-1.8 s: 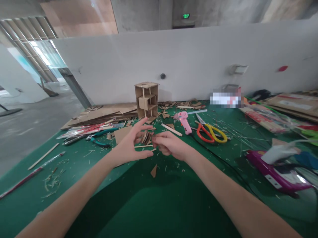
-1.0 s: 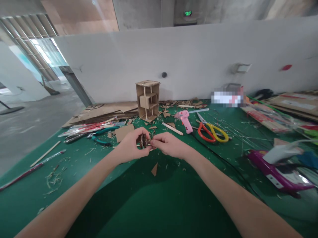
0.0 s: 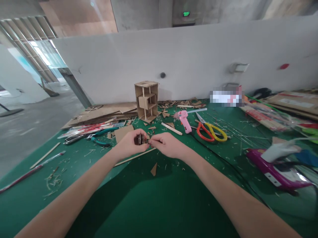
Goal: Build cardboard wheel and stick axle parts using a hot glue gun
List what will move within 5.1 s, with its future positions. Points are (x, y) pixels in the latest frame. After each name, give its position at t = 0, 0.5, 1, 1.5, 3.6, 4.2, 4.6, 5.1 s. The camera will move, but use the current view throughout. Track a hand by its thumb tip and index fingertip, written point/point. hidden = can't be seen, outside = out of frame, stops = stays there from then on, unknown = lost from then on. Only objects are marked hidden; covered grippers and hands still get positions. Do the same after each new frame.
layered cardboard wheel: (140, 139) (140, 140) (140, 141) (119, 127) (129, 125) (127, 125) (129, 126) (131, 127)
thin wooden axle stick: (134, 157) (134, 157) (134, 157) (134, 157) (147, 134) (147, 132) (149, 133) (150, 134)
thin metal poking tool: (148, 141) (148, 142) (148, 143) (158, 135) hidden hidden hidden hidden
left hand: (149, 147)/(146, 141) (148, 148)/(146, 143) (147, 149)/(145, 143) (133, 135)/(129, 132) (128, 127)/(129, 124) (125, 127)/(132, 123) (127, 126)/(134, 124) (130, 127)/(136, 125)
right hand: (150, 142)/(154, 149) (150, 143)/(155, 150) (149, 143)/(156, 151) (158, 136)/(164, 143) (160, 138)/(155, 137) (157, 135)/(151, 135) (154, 135)/(151, 135) (155, 136)/(151, 137)

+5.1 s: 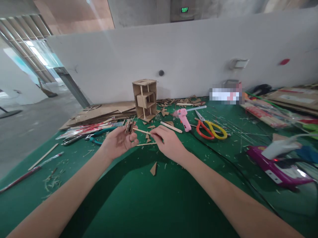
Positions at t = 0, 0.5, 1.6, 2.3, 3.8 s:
layered cardboard wheel: (130, 126) (131, 127) (133, 124) (143, 113) (153, 115)
thin wooden axle stick: (148, 133) (149, 134) (148, 134) (153, 137) (158, 137)
left hand: (128, 127)/(134, 124) (130, 127)/(134, 125) (129, 122)/(132, 118) (138, 117)/(143, 109) (149, 120)/(154, 112)
right hand: (153, 135)/(150, 137) (153, 135)/(149, 138) (150, 136)/(148, 138) (156, 123)/(153, 105) (162, 114)/(154, 113)

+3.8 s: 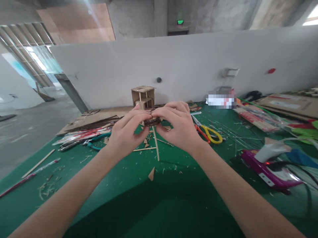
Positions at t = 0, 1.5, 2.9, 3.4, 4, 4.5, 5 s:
layered cardboard wheel: (152, 121) (154, 123) (157, 124) (158, 124) (159, 132) (153, 129) (154, 131)
thin wooden axle stick: (156, 142) (157, 143) (158, 143) (158, 142) (158, 141) (156, 136) (151, 128)
left hand: (147, 125)/(153, 119) (147, 128)/(155, 122) (149, 129)/(158, 124) (151, 130)/(160, 124) (153, 139)/(160, 133) (150, 134)/(152, 129) (148, 130)/(143, 120)
right hand: (160, 121)/(152, 119) (161, 125)/(153, 122) (163, 126)/(157, 122) (163, 126)/(156, 122) (162, 134)/(157, 131) (161, 132)/(160, 122) (160, 136)/(156, 137)

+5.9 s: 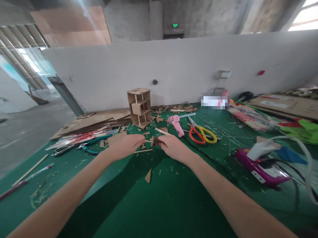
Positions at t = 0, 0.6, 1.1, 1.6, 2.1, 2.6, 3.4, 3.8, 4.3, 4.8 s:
layered cardboard wheel: (154, 141) (153, 141) (150, 145) (145, 143) (152, 142) (152, 145) (153, 142) (153, 144) stops
thin wooden axle stick: (148, 141) (147, 141) (145, 145) (146, 143) (147, 141) (147, 143) (157, 143) stops
left hand: (147, 141)/(142, 147) (144, 139)/(137, 146) (143, 142)/(133, 148) (145, 145)/(137, 153) (143, 139)/(142, 146) (144, 141)/(142, 148) (147, 141)/(146, 148) stops
right hand: (161, 142)/(161, 148) (159, 144)/(157, 148) (153, 150)/(155, 150) (150, 150)/(151, 151) (155, 146)/(154, 149) (155, 147)/(153, 148) (157, 144)/(156, 146) (157, 145)/(157, 147) stops

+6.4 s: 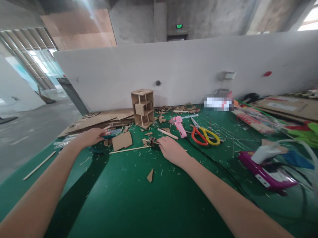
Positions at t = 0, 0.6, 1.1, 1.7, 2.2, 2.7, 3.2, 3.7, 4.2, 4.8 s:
layered cardboard wheel: (152, 142) (154, 141) (154, 140) (154, 140) (153, 140) (153, 141) (152, 141) (136, 122) (144, 120) (150, 124)
thin wooden axle stick: (158, 143) (158, 143) (159, 142) hidden hidden hidden (149, 139) (150, 117) (159, 115) (166, 121)
teal-handled cutting pliers: (97, 145) (103, 142) (104, 139) (126, 132) (153, 123) (168, 134) (167, 136) (168, 136) (164, 134) (165, 134)
left hand: (105, 138)/(105, 137) (104, 132)/(105, 131) (109, 131)/(108, 127) unknown
right hand: (161, 145)/(158, 145) (160, 144)/(158, 143) (160, 144)/(159, 142) (159, 132)/(155, 135) (165, 138)/(163, 139) (166, 140)/(164, 136) (167, 140)/(162, 130) (167, 143)/(162, 135) (164, 144)/(160, 136) (163, 143)/(161, 136)

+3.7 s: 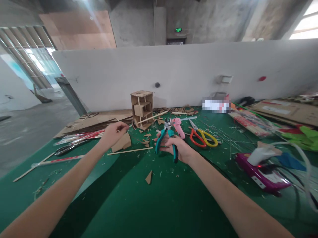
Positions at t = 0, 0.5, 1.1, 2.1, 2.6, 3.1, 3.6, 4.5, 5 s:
layered cardboard wheel: (135, 124) (143, 121) (150, 125) (152, 125) (148, 128) (148, 127) (143, 131) (139, 134) (138, 134)
thin wooden axle stick: (149, 118) (158, 117) (165, 123) (166, 122) (164, 123) (164, 124) (158, 127) (154, 131) (152, 132)
teal-handled cutting pliers: (167, 138) (163, 137) (165, 136) (165, 136) (163, 138) (162, 138) (158, 143) (153, 150) (153, 151)
left hand: (129, 128)/(129, 129) (135, 125)/(134, 125) (140, 129)/(140, 130) (130, 119)/(137, 129) (141, 129)/(138, 138) (141, 128)/(137, 139) (136, 132)/(129, 144) (129, 134)/(123, 146) (128, 133)/(121, 146)
right hand: (166, 145)/(161, 137) (163, 146)/(159, 138) (162, 145)/(160, 138) (162, 143)/(162, 139) (160, 145)/(159, 141) (160, 146)/(158, 140) (150, 143)/(152, 148) (146, 149)/(145, 149) (147, 150)/(145, 150)

